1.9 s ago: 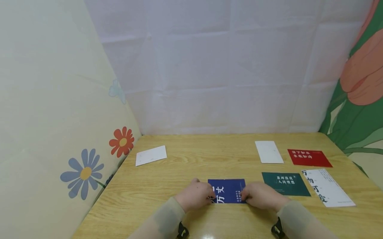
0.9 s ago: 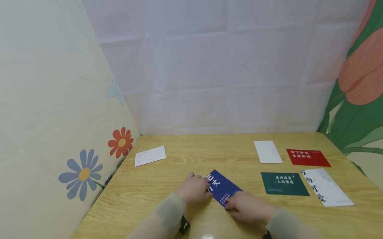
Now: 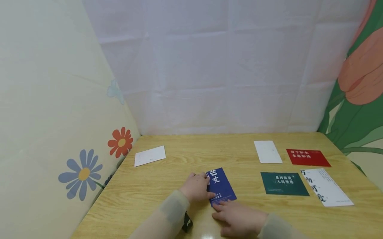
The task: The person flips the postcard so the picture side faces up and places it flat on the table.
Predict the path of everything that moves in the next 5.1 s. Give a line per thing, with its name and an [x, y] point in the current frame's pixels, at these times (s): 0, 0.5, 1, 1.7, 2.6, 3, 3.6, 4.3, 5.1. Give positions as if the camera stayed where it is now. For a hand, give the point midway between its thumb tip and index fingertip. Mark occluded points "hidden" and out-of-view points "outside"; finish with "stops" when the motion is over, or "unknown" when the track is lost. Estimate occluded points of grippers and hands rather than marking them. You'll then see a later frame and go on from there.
dark blue postcard with white characters: [219, 187] [216, 183] [217, 182] [216, 178] [202, 163] [199, 158] [195, 152] stops
green postcard with white back: [267, 152] [267, 152] [267, 152] [267, 151] [246, 150] [239, 152] [233, 156] [227, 170] [221, 185]
left hand: [201, 185] [201, 186] [200, 186] [208, 189] [194, 173] [192, 167] [186, 160] [188, 157] [201, 179]
right hand: [201, 222] [212, 203] [239, 163] [244, 160] [225, 162] [220, 164] [215, 171] [215, 192] [220, 201]

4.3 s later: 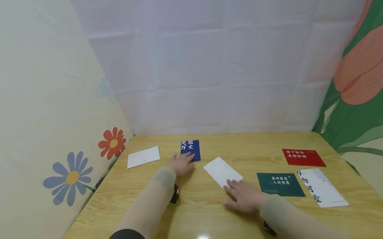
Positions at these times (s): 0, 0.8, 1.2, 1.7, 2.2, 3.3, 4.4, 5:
green postcard with white back: [223, 172] [217, 188] [218, 196] [220, 202] [223, 205] [223, 204] [223, 204] [223, 196]
left hand: [183, 158] [196, 181] [196, 188] [197, 195] [198, 198] [197, 198] [194, 193] [193, 184]
right hand: [211, 194] [216, 204] [217, 204] [223, 213] [223, 202] [222, 198] [223, 191] [222, 182]

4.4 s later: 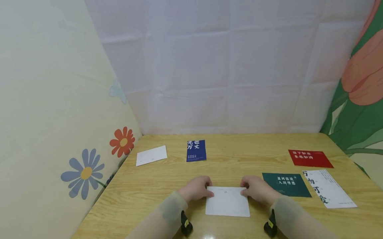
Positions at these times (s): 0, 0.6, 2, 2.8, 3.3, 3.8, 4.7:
green postcard with white back: [227, 201] [227, 194] [227, 178] [226, 183] [227, 187] stops
left hand: [200, 190] [199, 182] [199, 175] [198, 189] [198, 194] [199, 197] [198, 198]
right hand: [228, 189] [227, 181] [229, 175] [229, 189] [229, 195] [230, 200] [229, 191]

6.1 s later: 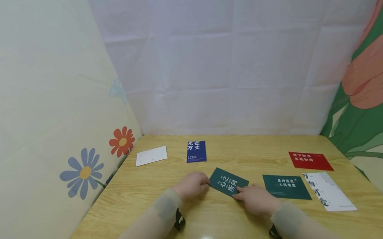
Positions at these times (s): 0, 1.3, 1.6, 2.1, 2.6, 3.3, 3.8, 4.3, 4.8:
green postcard with white back: [229, 183] [229, 174] [229, 171] [231, 165] [234, 160] [241, 155] [247, 153] [250, 151] [252, 150]
white postcard with blue border: [151, 156] [152, 156] [153, 158] [156, 165] [163, 172] [191, 182] [209, 185] [212, 186] [213, 187]
left hand: [196, 183] [150, 162] [151, 164] [153, 172] [160, 182] [187, 197] [205, 202] [209, 204] [212, 205]
right hand: [225, 197] [223, 186] [222, 184] [221, 177] [221, 172] [227, 168] [232, 165] [236, 162] [237, 159]

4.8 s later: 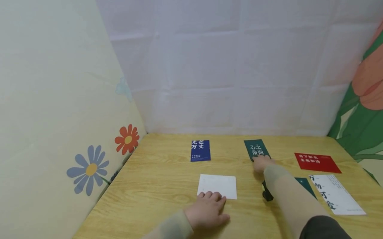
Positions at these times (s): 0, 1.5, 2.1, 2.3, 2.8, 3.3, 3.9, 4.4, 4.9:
white postcard with blue border: [217, 187] [219, 187] [219, 188] [219, 187] [218, 188] [218, 187] [219, 189] [220, 189] [225, 184]
left hand: [216, 205] [216, 205] [201, 188] [196, 183] [196, 181] [196, 180] [196, 181] [195, 178] [198, 171]
right hand: [242, 159] [218, 181] [218, 182] [218, 182] [218, 181] [218, 181] [219, 182] [221, 178] [227, 172]

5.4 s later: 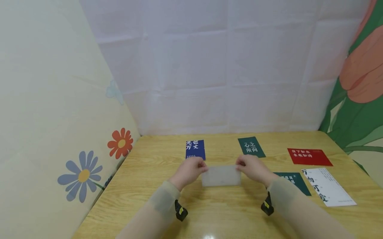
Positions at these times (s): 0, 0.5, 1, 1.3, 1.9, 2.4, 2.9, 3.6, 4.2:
white postcard with blue border: [221, 176] [222, 173] [224, 179] [223, 182] [224, 186] [224, 187] [222, 187] [226, 191] [227, 190]
left hand: [195, 169] [196, 172] [196, 181] [196, 187] [198, 196] [199, 197] [202, 201] [215, 214] [217, 217]
right hand: [223, 167] [224, 169] [228, 182] [227, 188] [228, 193] [230, 198] [227, 194] [220, 185] [219, 192]

